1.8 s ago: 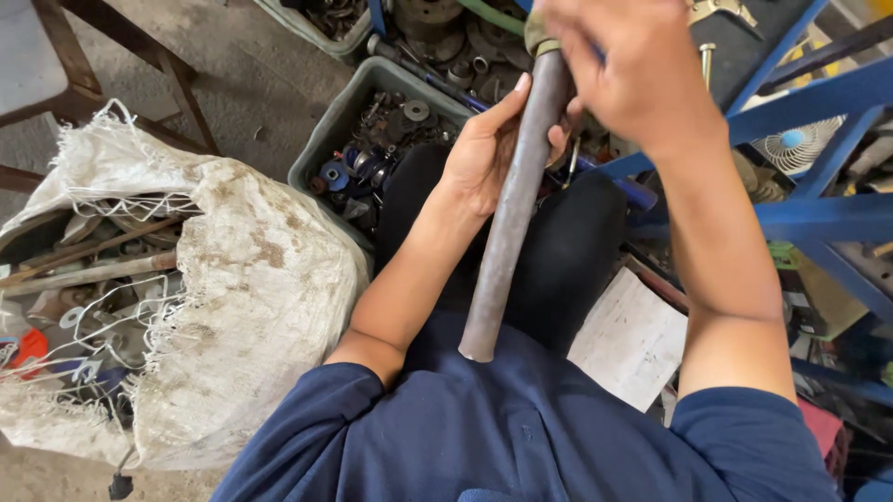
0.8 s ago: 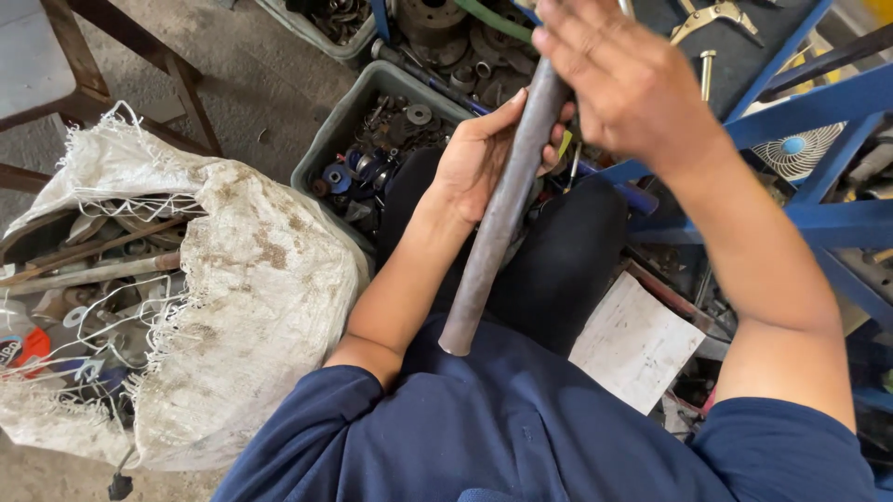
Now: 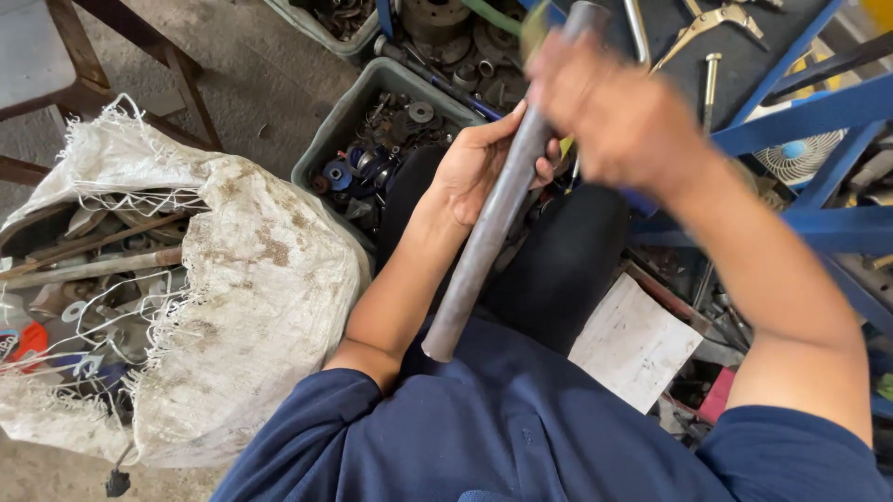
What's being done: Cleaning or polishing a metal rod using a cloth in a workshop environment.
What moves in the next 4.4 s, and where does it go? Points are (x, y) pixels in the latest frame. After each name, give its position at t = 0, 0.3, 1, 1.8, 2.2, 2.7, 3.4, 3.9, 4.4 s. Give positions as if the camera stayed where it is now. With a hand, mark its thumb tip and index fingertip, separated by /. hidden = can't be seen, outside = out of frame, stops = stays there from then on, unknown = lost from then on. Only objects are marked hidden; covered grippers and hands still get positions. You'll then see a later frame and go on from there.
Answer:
grey metal rod: (515, 179) (516, 161) (503, 164) (523, 193) (519, 203) (510, 200) (508, 197) (519, 180) (500, 154)
olive green cloth: (537, 35) (448, 286) (583, 64) (565, 74) (508, 231) (527, 96) (525, 112) (529, 100) (488, 215)
left hand: (516, 106)/(554, 108) (506, 87)/(549, 89) (499, 78)/(535, 87) (521, 115)/(562, 112) (525, 105)/(575, 126) (513, 94)/(556, 103) (513, 97)/(560, 104) (517, 96)/(563, 105) (489, 53)/(540, 57)
right hand: (570, 119)/(535, 97) (498, 340)/(465, 324) (636, 33)/(610, 2) (563, 129)/(549, 110) (505, 286)/(480, 254) (531, 198)/(514, 130) (536, 205)/(511, 154) (531, 186)/(507, 142) (498, 260)/(467, 245)

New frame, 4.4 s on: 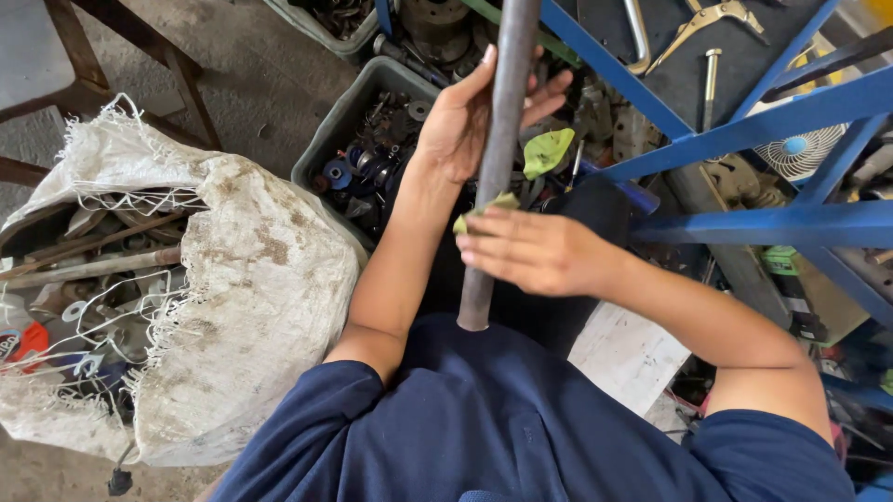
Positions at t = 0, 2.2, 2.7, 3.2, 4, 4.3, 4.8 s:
grey metal rod: (500, 151) (553, 69) (530, 61) (564, 77) (554, 70) (557, 66) (540, 65)
olive green cloth: (488, 212) hidden hidden hidden outside outside outside
left hand: (487, 48)/(539, 52) (516, 106)/(551, 49) (507, 99)/(531, 43) (517, 152)/(550, 70) (507, 165)/(541, 75) (508, 169)/(537, 80) (504, 158)/(520, 74)

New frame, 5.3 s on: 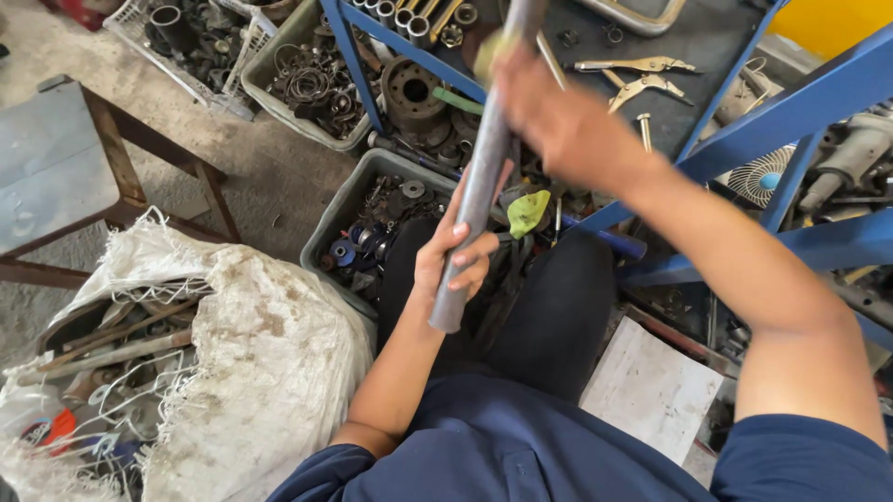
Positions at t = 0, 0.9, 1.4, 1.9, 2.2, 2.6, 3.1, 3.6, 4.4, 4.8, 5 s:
grey metal rod: (490, 151) (494, 164) (482, 125) (482, 124) (487, 122) (480, 110) (489, 125) (485, 127) (483, 125) (489, 126) (514, 133)
olive green cloth: (491, 56) (491, 53) (469, 140) (499, 36) (491, 67) (478, 121) (479, 140) (480, 158) (481, 160) (458, 238) (483, 171)
left hand: (464, 231)/(473, 163) (470, 247)/(480, 169) (457, 206)/(464, 159) (458, 187)/(474, 151) (462, 178)/(470, 135) (451, 168)/(464, 132) (461, 178)/(471, 138) (457, 171)/(471, 134) (461, 166)/(499, 132) (457, 162)/(481, 116) (478, 180)/(496, 137)
right hand: (529, 122)/(499, 87) (530, 81)/(505, 46) (501, 199)/(461, 162) (441, 148)/(497, 54) (457, 62)/(483, 9) (428, 208)/(463, 126) (474, 46)/(488, 31) (420, 258)/(462, 176) (486, 214)/(481, 167) (473, 315)/(452, 258) (498, 269)/(471, 188)

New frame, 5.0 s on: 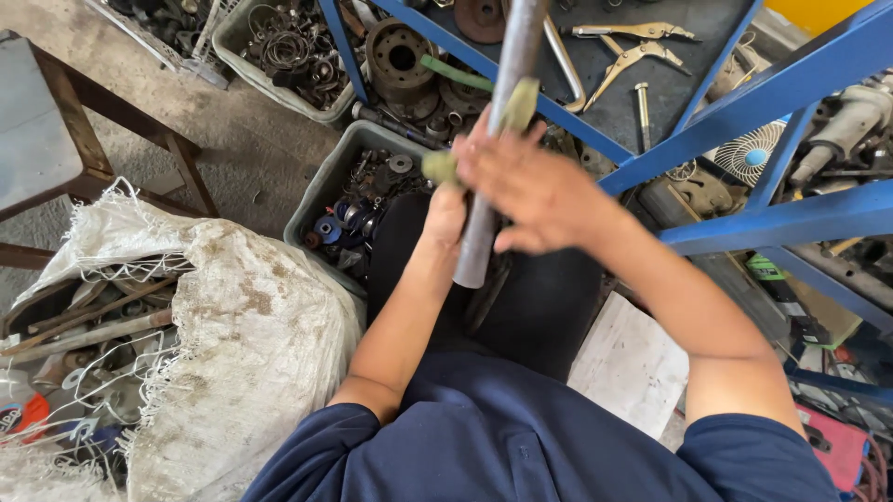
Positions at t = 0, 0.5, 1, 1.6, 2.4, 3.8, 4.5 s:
grey metal rod: (509, 100) (509, 110) (466, 96) (493, 104) (502, 124) (461, 126) (499, 144)
olive green cloth: (477, 142) (461, 177) (447, 208) (462, 178) (483, 140) (474, 186) (462, 177)
left hand: (471, 152)/(489, 106) (481, 154)/(498, 111) (437, 137)/(459, 92) (462, 153)/(483, 110) (481, 153)/(522, 120) (434, 133)/(473, 92) (465, 156)/(526, 125)
right hand: (493, 247)/(465, 161) (510, 60)/outside (467, 292)/(450, 227) (494, 40)/outside (465, 251)/(480, 165) (465, 289)/(468, 222) (470, 260)/(455, 198)

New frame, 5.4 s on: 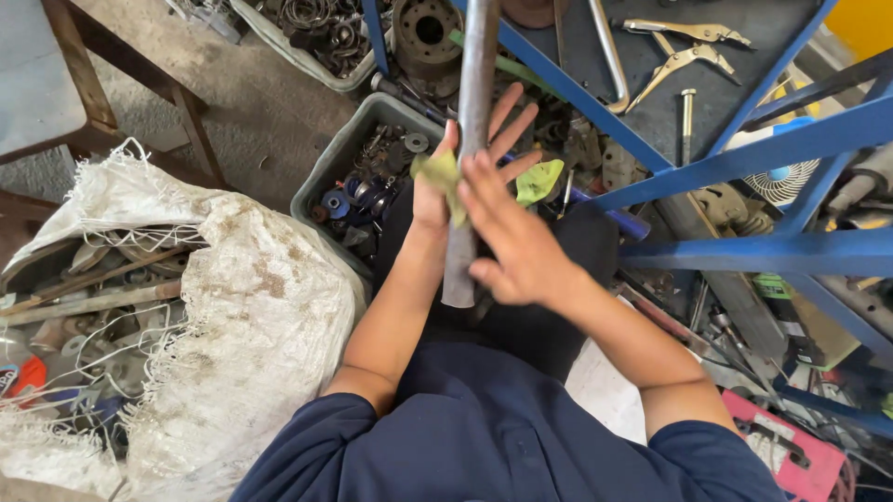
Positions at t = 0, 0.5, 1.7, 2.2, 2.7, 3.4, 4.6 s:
grey metal rod: (473, 119) (496, 124) (463, 128) (501, 149) (453, 132) (432, 122) (500, 115)
olive green cloth: (444, 179) (455, 201) (429, 238) (500, 29) (454, 154) (508, 264) (680, 176)
left hand: (448, 119)/(491, 80) (463, 124)/(524, 97) (436, 119)/(518, 116) (487, 142)/(530, 139) (430, 111)/(490, 73) (375, 68)/(446, 25) (343, 64)/(405, 30)
right hand: (469, 266)/(463, 182) (475, 266)/(471, 177) (441, 308)/(447, 221) (490, 66)/outside (480, 173)/(468, 134) (521, 284)/(517, 251) (674, 181)/(687, 166)

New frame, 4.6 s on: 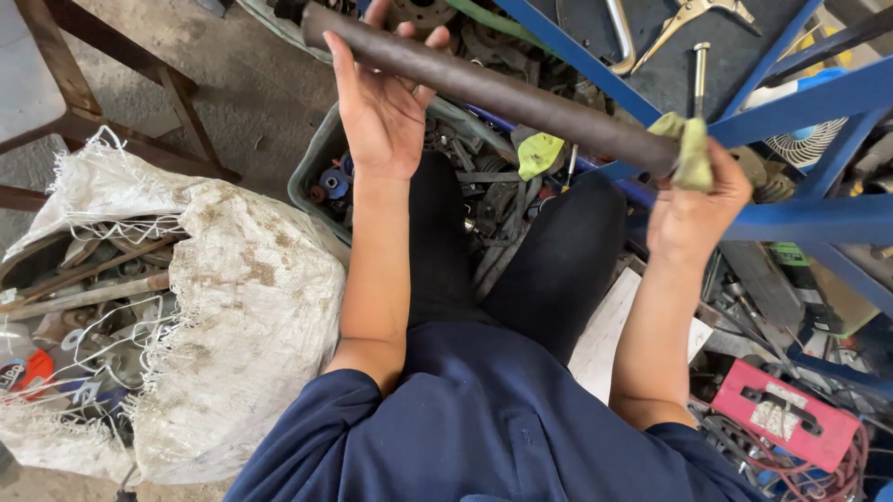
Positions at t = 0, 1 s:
grey metal rod: (495, 92) (482, 116)
olive green cloth: (688, 151) (500, 194)
left hand: (327, 45)/(391, 5) (423, 41)/(477, 39)
right hand: (681, 156)/(695, 139) (501, 216)/(514, 158)

